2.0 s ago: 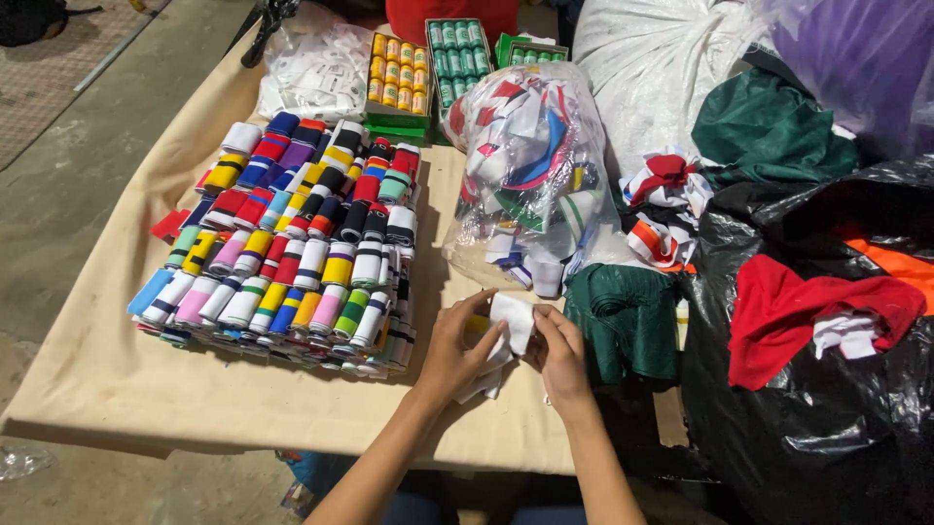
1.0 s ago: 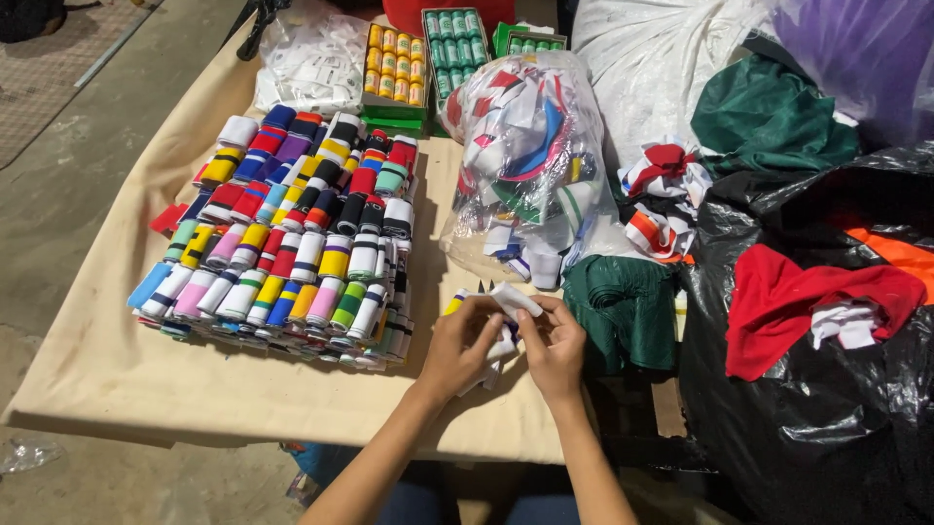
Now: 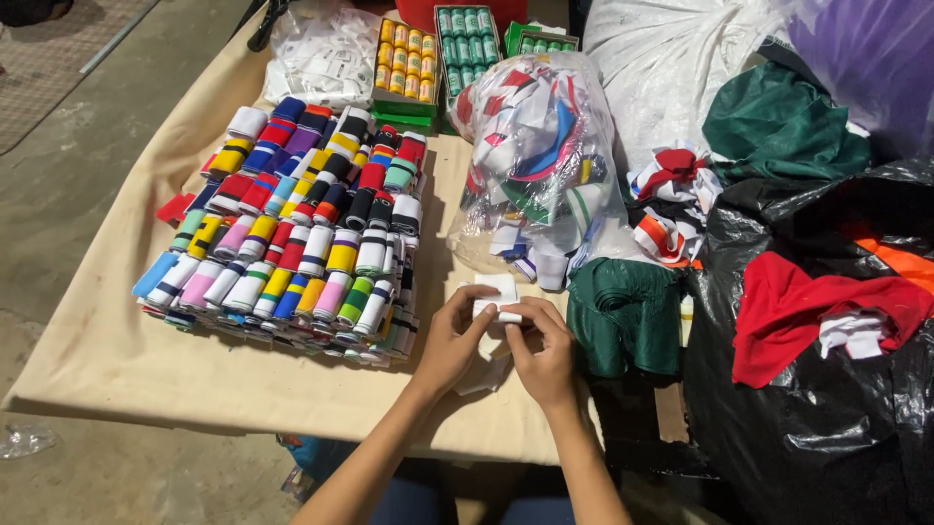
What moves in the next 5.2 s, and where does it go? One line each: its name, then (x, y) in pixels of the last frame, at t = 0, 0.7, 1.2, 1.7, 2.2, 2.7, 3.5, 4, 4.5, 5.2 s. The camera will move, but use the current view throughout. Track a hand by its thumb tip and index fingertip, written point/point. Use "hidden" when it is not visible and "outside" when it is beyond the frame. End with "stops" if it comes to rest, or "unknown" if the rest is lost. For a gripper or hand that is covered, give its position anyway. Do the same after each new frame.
white fabric strip: (496, 300) (499, 312) (505, 306) (506, 310) (506, 314) (498, 266) (410, 122) (404, 129) (405, 125) (409, 139)
left hand: (493, 309)/(495, 293) (509, 320)/(491, 274) (505, 319)/(501, 296) (499, 314)/(501, 298) (494, 312)/(499, 300) (488, 302)/(481, 268) (400, 167)/(400, 141) (410, 161)/(402, 144) (415, 160)/(405, 129) (422, 202)/(419, 205)
right hand: (505, 324)/(501, 312) (509, 324)/(526, 289) (513, 315)/(515, 302) (512, 314)/(518, 293) (516, 315)/(518, 305) (523, 278)/(525, 269) (421, 109)/(419, 111) (417, 126)/(421, 127) (414, 129)/(428, 144) (425, 159)/(417, 172)

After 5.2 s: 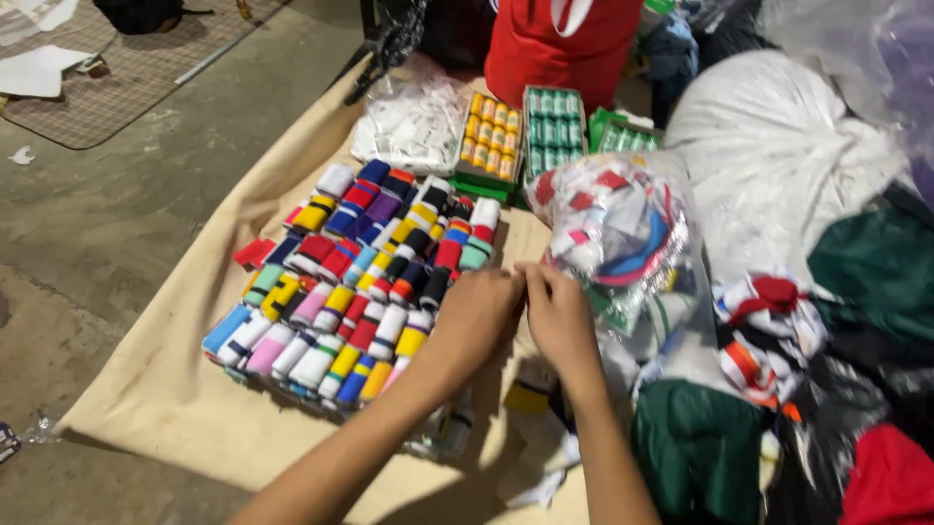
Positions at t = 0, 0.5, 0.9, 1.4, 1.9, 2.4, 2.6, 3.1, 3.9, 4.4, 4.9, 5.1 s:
yellow, purple and white striped fabric strip: (528, 394) (528, 394) (542, 418) (530, 432) (526, 425) (543, 430) (554, 421) (546, 435) (573, 433) (579, 425) (561, 427) (565, 418)
purple fabric scrap: (570, 418) (570, 418) (570, 418) (571, 431) (615, 441) (623, 426) stops
left hand: (515, 302)/(511, 303) (560, 513)/(557, 467) (548, 499)/(557, 464) (520, 464)/(536, 468) (533, 477)/(532, 433) (562, 459)/(572, 439) (549, 477)/(562, 419) (561, 485)/(557, 415) (562, 473)/(570, 437) (594, 505)/(577, 418) (546, 438)/(556, 413) (556, 448)/(556, 413)
right hand: (531, 263)/(514, 268) (567, 485)/(576, 463) (574, 490)/(581, 489) (567, 473)/(584, 445) (595, 471)/(607, 479) (582, 448)/(566, 477) (590, 429)/(588, 426) (576, 456)/(581, 439) (604, 452)/(600, 436) (584, 447)/(583, 465) (593, 442)/(592, 445) (575, 449)/(585, 447)

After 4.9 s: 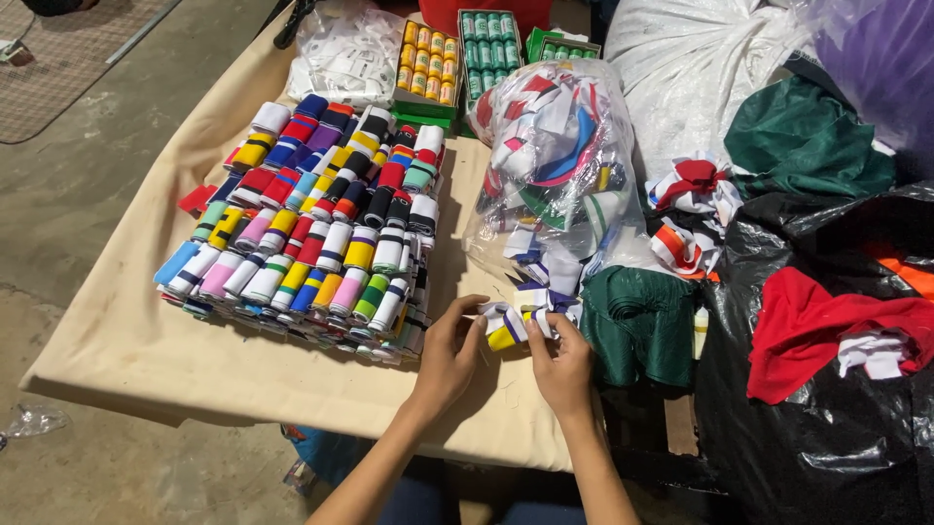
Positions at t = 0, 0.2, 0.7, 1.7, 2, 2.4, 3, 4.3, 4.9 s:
yellow, purple and white striped fabric strip: (509, 327) (513, 319) (511, 321) (507, 324) (506, 325) (495, 322) (520, 352) (504, 341) (503, 335)
left hand: (482, 320)/(490, 299) (492, 328)/(490, 299) (481, 313)/(496, 318) (491, 335)/(500, 329) (496, 326)/(496, 328) (486, 331)/(491, 309) (507, 363)/(525, 315) (503, 326)/(504, 307) (503, 307)/(495, 297)
right hand: (528, 322)/(529, 326) (513, 331)/(523, 329) (526, 323)/(528, 329) (521, 330)/(519, 332) (519, 333)/(520, 329) (523, 330)/(523, 310) (533, 285)/(534, 279) (522, 320)/(528, 305) (511, 310)/(535, 275)

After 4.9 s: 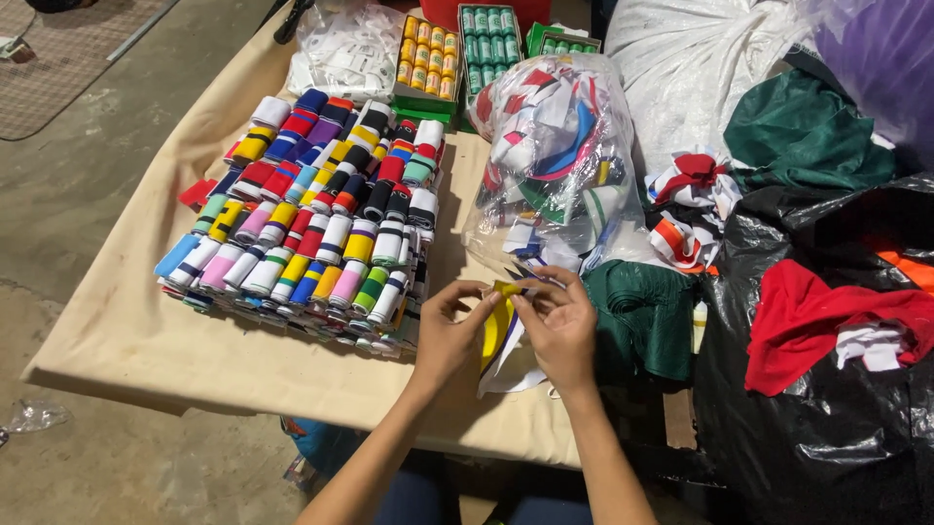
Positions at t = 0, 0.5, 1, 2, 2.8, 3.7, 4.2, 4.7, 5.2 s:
yellow, purple and white striped fabric strip: (502, 327) (510, 319) (513, 336) (506, 336) (531, 296) (507, 349) (505, 338) (505, 340) (500, 328)
left hand: (502, 299)/(494, 290) (516, 318)/(514, 308) (505, 330)/(507, 320) (505, 325)/(507, 319) (523, 366)/(516, 360) (512, 293)/(511, 283) (509, 284)/(507, 279) (513, 283)/(516, 269) (503, 258)/(516, 258)
right hand: (509, 302)/(533, 268) (524, 308)/(525, 299) (526, 328)/(532, 314) (515, 334)/(515, 329) (556, 214)/(557, 212) (531, 293)/(533, 282) (527, 285)/(529, 277) (528, 278)/(529, 266) (534, 275)/(521, 265)

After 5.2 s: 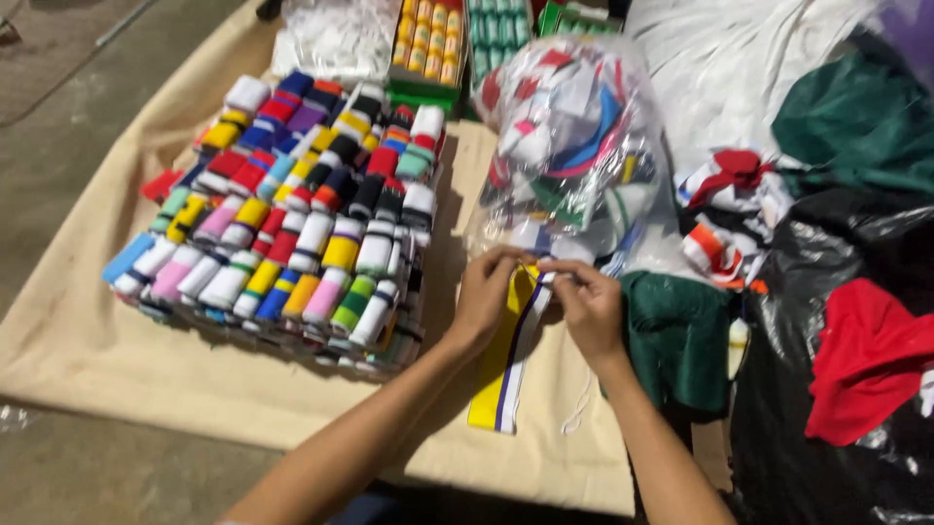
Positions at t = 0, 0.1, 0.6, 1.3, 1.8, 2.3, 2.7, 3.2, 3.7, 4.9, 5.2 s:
yellow, purple and white striped fabric strip: (511, 343) (510, 337) (516, 318) (516, 317) (521, 313) (526, 301) (524, 295) (526, 292) (530, 277) (535, 265) (531, 267)
left hand: (516, 257)/(531, 257) (526, 259)/(532, 254) (540, 246)/(536, 234) (528, 247)/(533, 241) (523, 252)/(538, 247) (545, 263)/(544, 227) (534, 247)/(537, 229) (518, 245)/(535, 236) (524, 248)/(529, 218) (530, 246)/(532, 206) (524, 249)/(530, 223)
right hand: (554, 280)/(538, 267) (551, 268)/(541, 262) (550, 247)/(560, 232) (550, 248)/(548, 239) (557, 255)/(553, 245) (558, 255)/(565, 231) (546, 254)/(549, 234) (560, 254)/(552, 244) (552, 248)/(549, 220) (549, 248)/(550, 224) (549, 248)/(545, 228)

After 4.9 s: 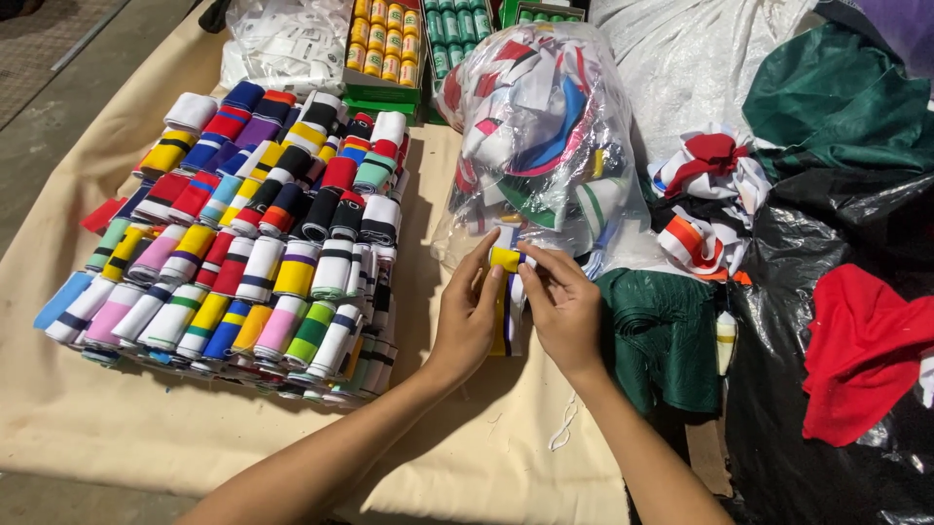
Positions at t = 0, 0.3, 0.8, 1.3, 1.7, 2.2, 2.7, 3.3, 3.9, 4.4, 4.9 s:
yellow, purple and white striped fabric strip: (506, 289) (503, 291) (506, 289) (512, 280) (507, 282) (510, 273) (508, 277) (507, 274) stops
left hand: (499, 269)/(497, 226) (495, 272)/(498, 244) (498, 274)/(498, 239) (500, 276)/(498, 236) (500, 270)/(500, 241) (502, 275)/(491, 232) (495, 273)/(501, 241) (506, 281)/(487, 237) (504, 277)/(484, 241) (507, 279)/(484, 243) (514, 280)/(513, 272)
right hand: (520, 269)/(519, 244) (519, 269)/(514, 249) (515, 272)/(517, 242) (526, 265)/(521, 249) (521, 273)/(513, 254) (524, 267)/(520, 243) (520, 273)/(516, 250) (523, 269)/(520, 245) (530, 268)/(522, 251) (516, 278)/(521, 259) (519, 279)/(523, 264)

